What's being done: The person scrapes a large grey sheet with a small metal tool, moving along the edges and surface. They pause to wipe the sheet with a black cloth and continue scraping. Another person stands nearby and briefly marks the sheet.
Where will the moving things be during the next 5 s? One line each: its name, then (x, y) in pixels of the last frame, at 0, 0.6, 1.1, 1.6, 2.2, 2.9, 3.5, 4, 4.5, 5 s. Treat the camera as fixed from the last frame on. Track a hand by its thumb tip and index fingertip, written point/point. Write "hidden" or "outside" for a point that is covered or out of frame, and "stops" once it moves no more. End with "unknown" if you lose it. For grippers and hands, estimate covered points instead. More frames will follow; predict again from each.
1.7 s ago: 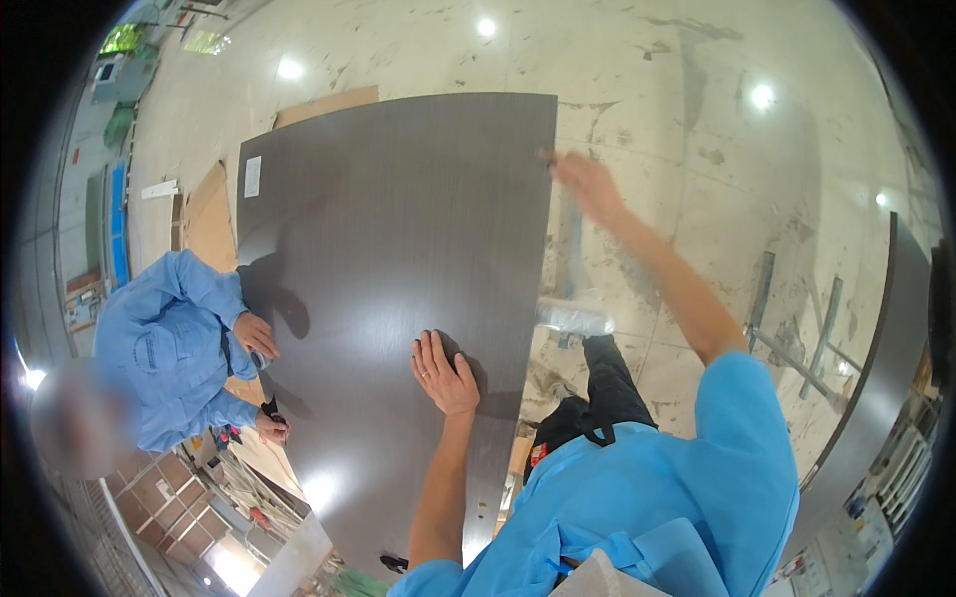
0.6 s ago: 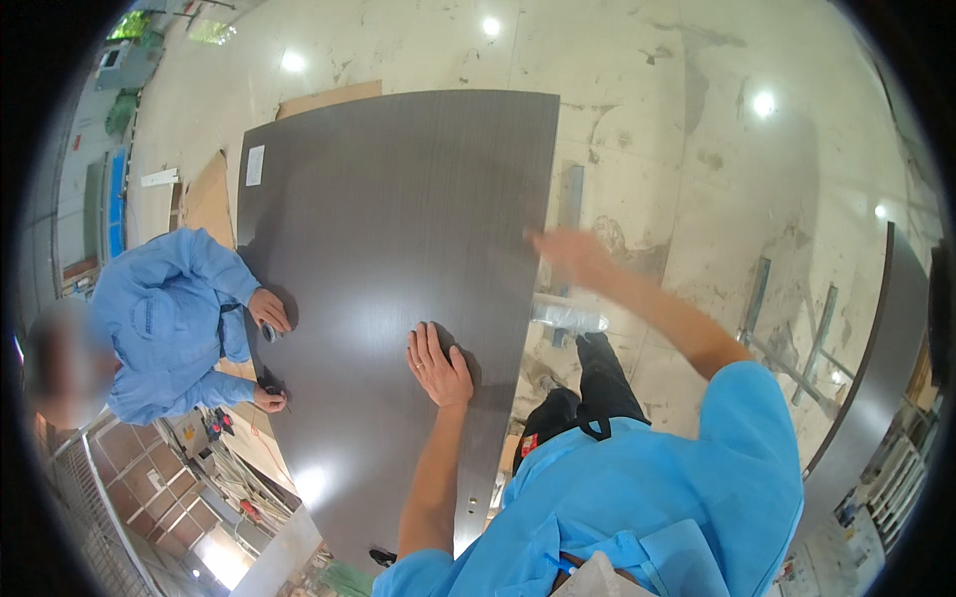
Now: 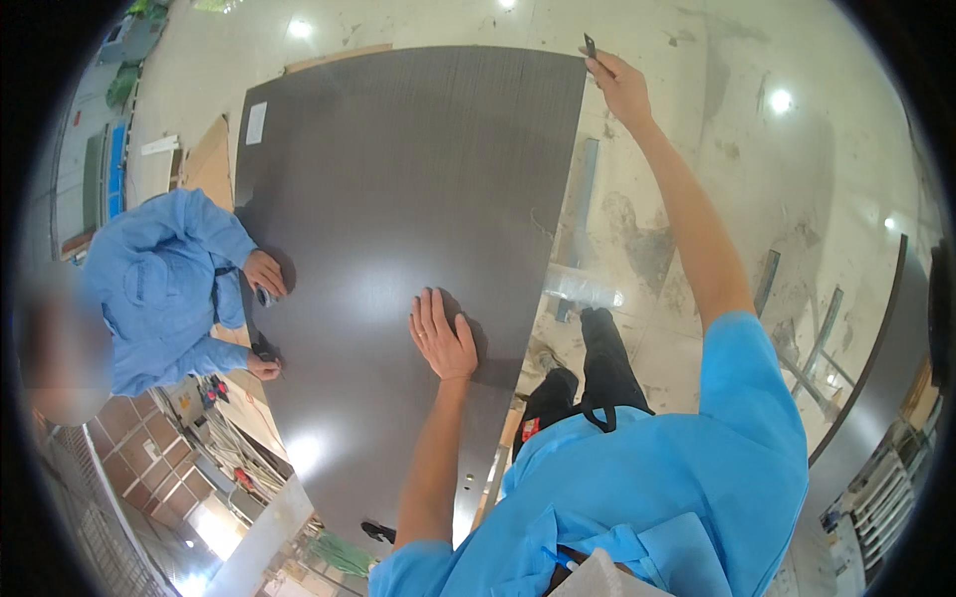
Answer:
small metal scraper blade: (590, 48) (542, 225) (508, 357) (588, 73) (583, 128) (498, 389) (588, 38) (548, 218) (494, 417) (560, 176)
left hand: (459, 317)/(434, 292) (459, 303)/(434, 278) (406, 352)/(382, 338) (399, 364)/(377, 352) (398, 363)/(377, 351) (389, 357)/(368, 346) (390, 373)/(368, 360) (392, 363)/(370, 351) (408, 420)/(389, 407) (403, 447)/(385, 438)
right hand: (588, 60)/(585, 49) (552, 241)/(541, 223) (519, 374)/(507, 354) (597, 82)/(601, 71) (586, 133)/(574, 122) (508, 391)/(495, 377) (580, 52)/(583, 44) (552, 230)/(547, 212) (500, 430)/(491, 415) (559, 188)/(553, 167)

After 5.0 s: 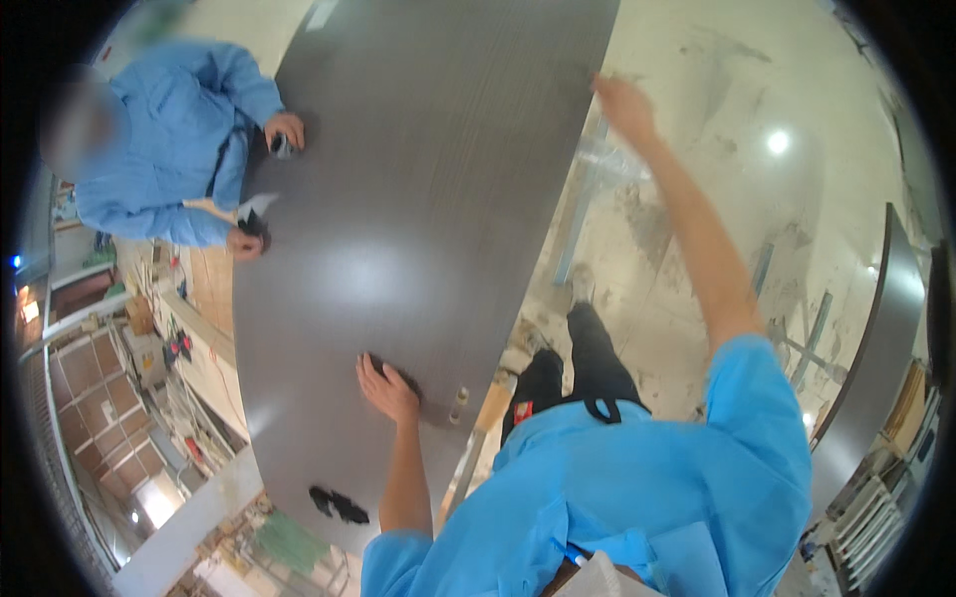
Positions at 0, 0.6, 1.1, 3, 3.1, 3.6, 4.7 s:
small metal scraper blade: (596, 79) (540, 227) (480, 365) (534, 254) (542, 236) (530, 276) (556, 207)
left hand: (385, 366)/(365, 354) (390, 355)/(368, 344) (391, 350)/(370, 340) (365, 434)/(349, 427) stops
right hand: (595, 85)/(590, 74) (544, 241)/(534, 224) (503, 376)/(489, 363) (532, 279)/(530, 263) (542, 256)/(540, 239) (529, 286)/(524, 269) (553, 221)/(557, 208)

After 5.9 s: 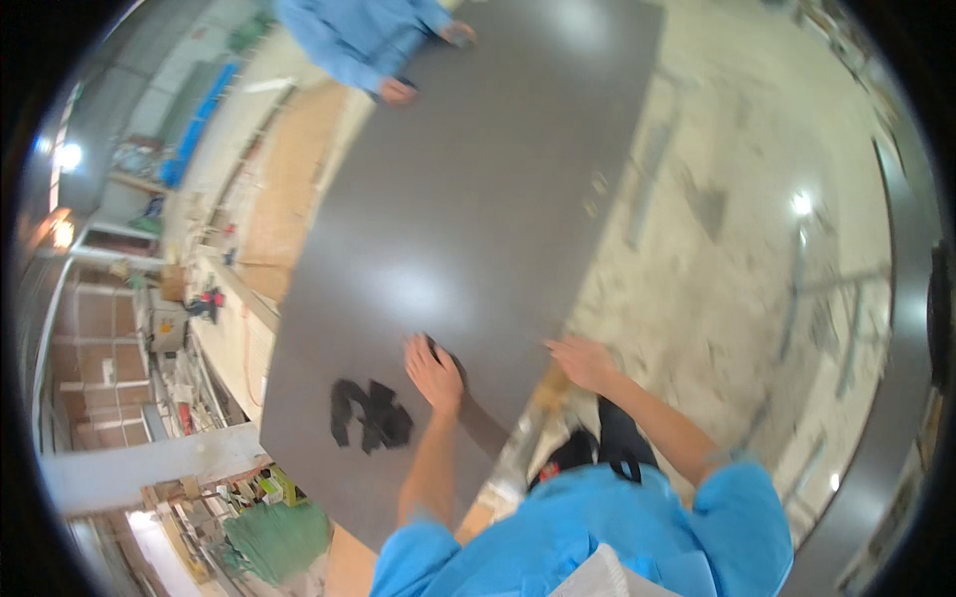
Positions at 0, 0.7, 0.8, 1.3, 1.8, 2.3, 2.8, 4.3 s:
small metal scraper blade: (548, 345) (614, 203) (603, 231) (531, 382) (557, 345) (601, 101) (620, 87) (620, 90)
left hand: (439, 349)/(421, 335) (445, 349)/(425, 336) (445, 349)/(426, 335) (448, 344)/(428, 331) (449, 341)/(429, 328) (396, 275)/(376, 278) stops
right hand: (562, 354)/(552, 342) (615, 211)/(611, 203) (605, 241)/(600, 233) (544, 396)/(534, 376) (558, 355)/(562, 350) (601, 111)/(609, 121) (612, 91)/(622, 94) (615, 93)/(623, 94)

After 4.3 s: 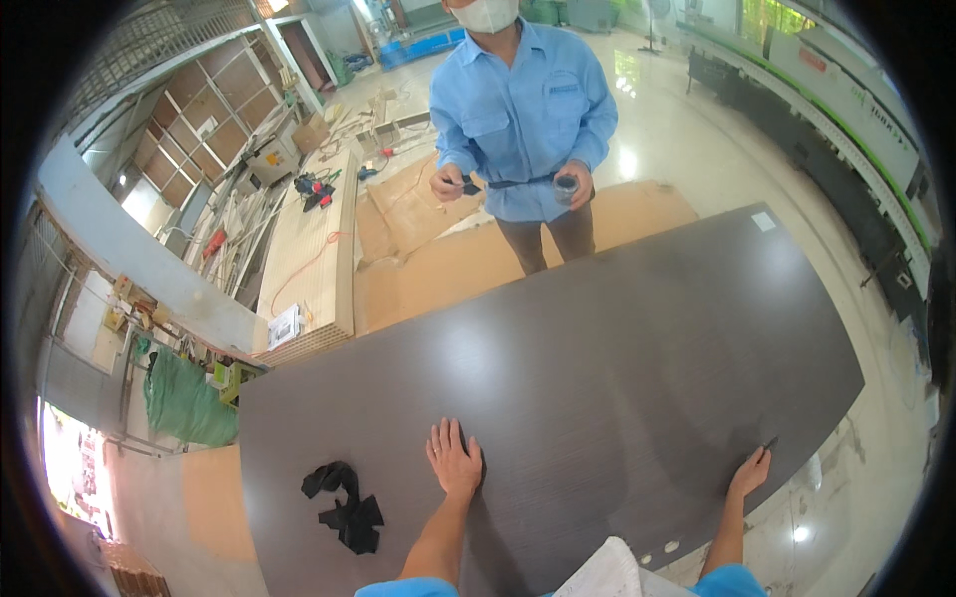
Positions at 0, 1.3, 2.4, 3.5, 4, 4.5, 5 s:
small metal scraper blade: (768, 446) (754, 457) (647, 559) (665, 547) (710, 496) (753, 469) (761, 463)
left hand: (472, 441)/(452, 421) (460, 446)/(445, 427) (453, 536)/(444, 513) (435, 512)/(424, 490) (424, 462)/(403, 444) (419, 454)/(398, 442) (415, 457)/(394, 445)
right hand: (762, 448)/(766, 448) (753, 456)/(750, 457) (639, 568)/(647, 557) (653, 553)/(649, 557) (703, 499)/(707, 501) (743, 478)/(741, 481) (757, 464)/(758, 470)

